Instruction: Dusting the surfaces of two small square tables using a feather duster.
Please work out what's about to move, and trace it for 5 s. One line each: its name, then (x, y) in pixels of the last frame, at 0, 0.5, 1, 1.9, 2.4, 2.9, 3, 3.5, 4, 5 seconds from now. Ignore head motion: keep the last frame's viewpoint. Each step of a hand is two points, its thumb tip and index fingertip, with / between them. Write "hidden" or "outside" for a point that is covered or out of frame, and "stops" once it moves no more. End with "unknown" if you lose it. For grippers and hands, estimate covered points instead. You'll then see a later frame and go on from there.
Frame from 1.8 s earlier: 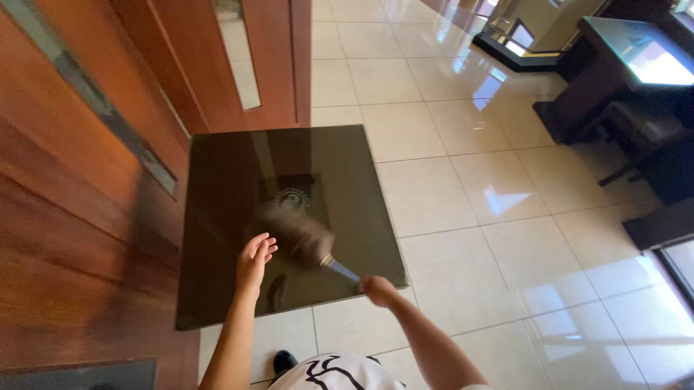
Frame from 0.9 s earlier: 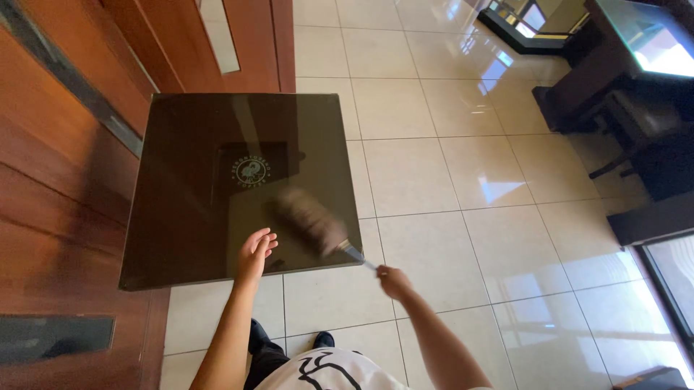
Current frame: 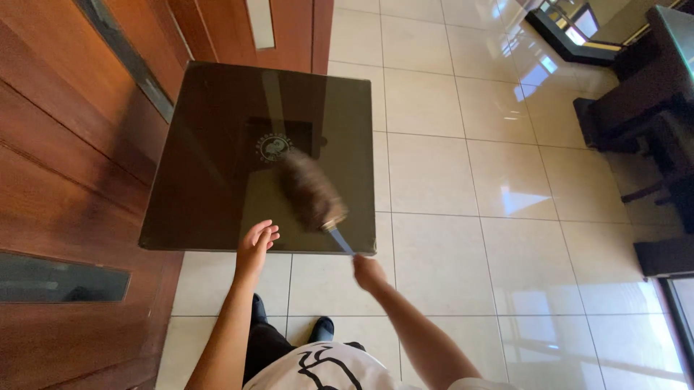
brown feather duster with blue handle: (319, 206) (371, 192) (267, 208) (335, 172) (212, 198) (335, 149) (291, 145) (361, 136) (272, 141) (365, 128)
left hand: (267, 229)/(271, 221) (232, 225)/(237, 218) (229, 196)/(236, 191) (197, 186)/(207, 181) (210, 172)/(219, 167) (219, 149)/(227, 145) (223, 143)/(231, 140) (229, 142)/(236, 141) (215, 140)/(222, 138) (201, 138)/(208, 137)
right hand: (355, 258)/(357, 264) (373, 249)/(374, 255) (320, 243)/(326, 250) (327, 228)/(332, 233) (272, 218)/(274, 218) (324, 199)/(324, 194) (308, 199)/(306, 192) (345, 175)/(343, 180) (316, 173)/(318, 174) (336, 167)/(338, 170)

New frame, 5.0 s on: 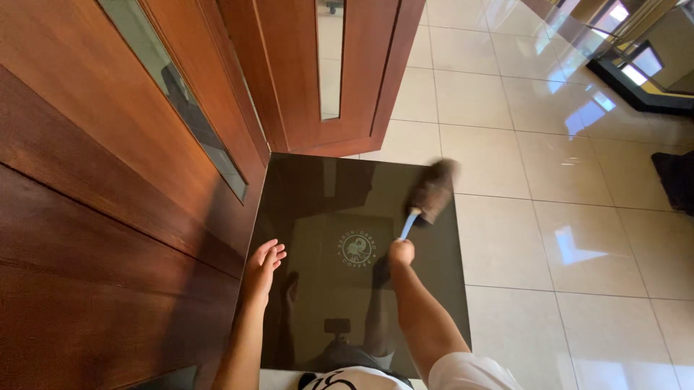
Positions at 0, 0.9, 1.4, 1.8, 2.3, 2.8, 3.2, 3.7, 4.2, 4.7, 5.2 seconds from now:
brown feather duster with blue handle: (426, 199) (349, 226) (442, 255) (317, 304) (350, 285) (428, 280) (361, 316) (370, 343) (401, 313) (439, 298) (440, 283)
left hand: (272, 247)/(277, 241) (292, 254)/(297, 246) (287, 262)/(293, 254) (287, 268)/(294, 260) (283, 284)/(291, 276) (287, 289)/(294, 280) (316, 298)/(323, 289) (351, 321)/(355, 310) (369, 337)/(371, 324) (361, 355)/(363, 340) (340, 368)/(342, 352)
right hand: (396, 241)/(397, 243) (383, 282)/(374, 285) (416, 299)/(410, 306) (382, 337)/(380, 339) (393, 349)/(388, 353) (423, 345)/(421, 343) (415, 370)/(412, 369) (433, 389)/(432, 389) (450, 382)/(446, 380) (459, 372)/(455, 373) (458, 353)/(458, 353)

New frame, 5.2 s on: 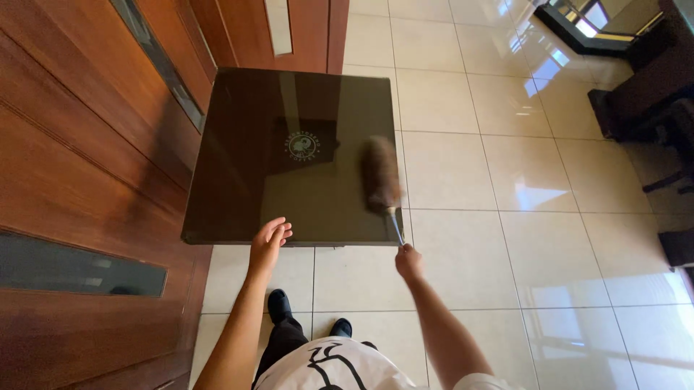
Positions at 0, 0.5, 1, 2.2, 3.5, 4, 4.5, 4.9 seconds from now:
brown feather duster with blue handle: (385, 188) (313, 208) (252, 234) (340, 136) (359, 108) (252, 111) (390, 104) (266, 117)
left hand: (281, 226)/(285, 219) (270, 214)/(275, 208) (253, 185)/(260, 180) (222, 159)/(229, 156) (229, 139)/(234, 139) (217, 140)/(223, 143) (223, 143)/(228, 143) (225, 145)/(230, 144)
right hand: (400, 246)/(401, 248) (363, 245)/(366, 249) (316, 244)/(319, 246) (336, 195)/(340, 193) (353, 155)/(354, 159) (285, 163)/(286, 162) (370, 143)/(368, 151) (292, 163)/(295, 169)

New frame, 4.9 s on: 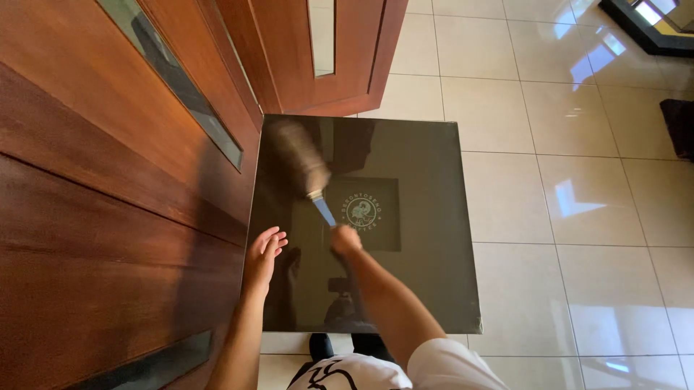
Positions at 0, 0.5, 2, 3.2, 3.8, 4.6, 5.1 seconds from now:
brown feather duster with blue handle: (308, 173) (424, 187) (299, 272) (447, 244) (446, 268) (404, 311) (350, 300)
left hand: (273, 237)/(278, 229) (267, 247)/(273, 239) (287, 263)/(292, 253) (336, 309)/(339, 295) (366, 316)/(367, 302) (367, 320)/(367, 306) (344, 315)/(344, 301)
right hand: (338, 227)/(341, 232) (414, 247)/(411, 251) (361, 310)/(365, 311) (431, 308)/(430, 308) (458, 341)/(457, 344) (468, 359)/(470, 360) (415, 342)/(414, 340)

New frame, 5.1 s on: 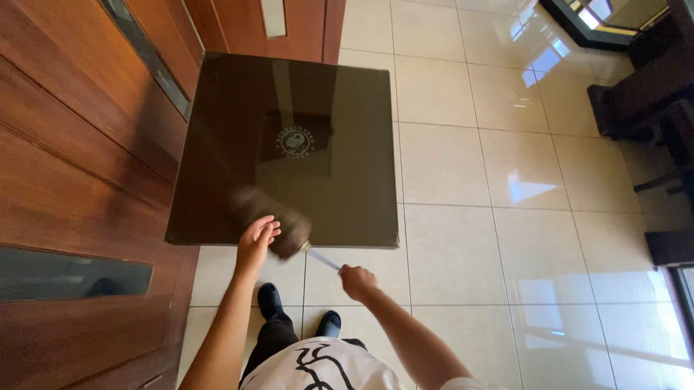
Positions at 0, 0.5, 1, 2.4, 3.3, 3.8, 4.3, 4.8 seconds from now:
brown feather duster with blue handle: (287, 233) (383, 183) (314, 182) (234, 176) (329, 127) (251, 131) (235, 108) (389, 113)
left hand: (269, 225)/(273, 217) (238, 207)/(244, 200) (221, 179)/(229, 173) (205, 163)/(215, 159) (232, 139)/(238, 137) (229, 141)/(234, 139) (220, 144)/(225, 144) (225, 144)/(231, 142)
right hand: (346, 271)/(347, 272) (370, 242)/(373, 245) (344, 238)/(351, 242) (288, 223)/(293, 222) (337, 179)/(342, 185) (298, 172)/(300, 178) (275, 152)/(279, 155) (356, 148)/(350, 157)

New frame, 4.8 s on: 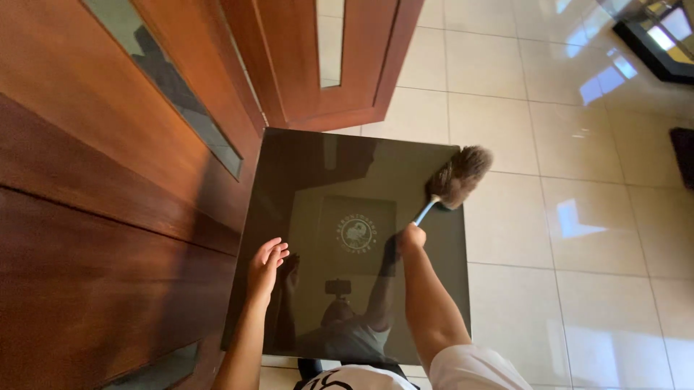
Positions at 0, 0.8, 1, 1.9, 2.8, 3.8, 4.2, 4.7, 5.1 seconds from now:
brown feather duster with blue handle: (449, 185) (384, 205) (286, 257) (357, 270) (442, 298) (362, 343) (438, 311) (339, 320) (399, 277)
left hand: (276, 248)/(281, 240) (268, 254)/(275, 242) (272, 262)/(278, 251) (273, 294)/(280, 281) (296, 320)/(303, 305) (319, 372)/(323, 354) (312, 378)/(316, 360) (305, 376)/(308, 358) (291, 353)/(295, 337)
right hand: (409, 222)/(401, 230) (379, 268)/(375, 273) (347, 295)/(350, 297) (393, 337)/(392, 341) (423, 360)/(422, 364) outside (447, 381)/(446, 357) (395, 370)/(387, 354) (397, 337)/(397, 341)

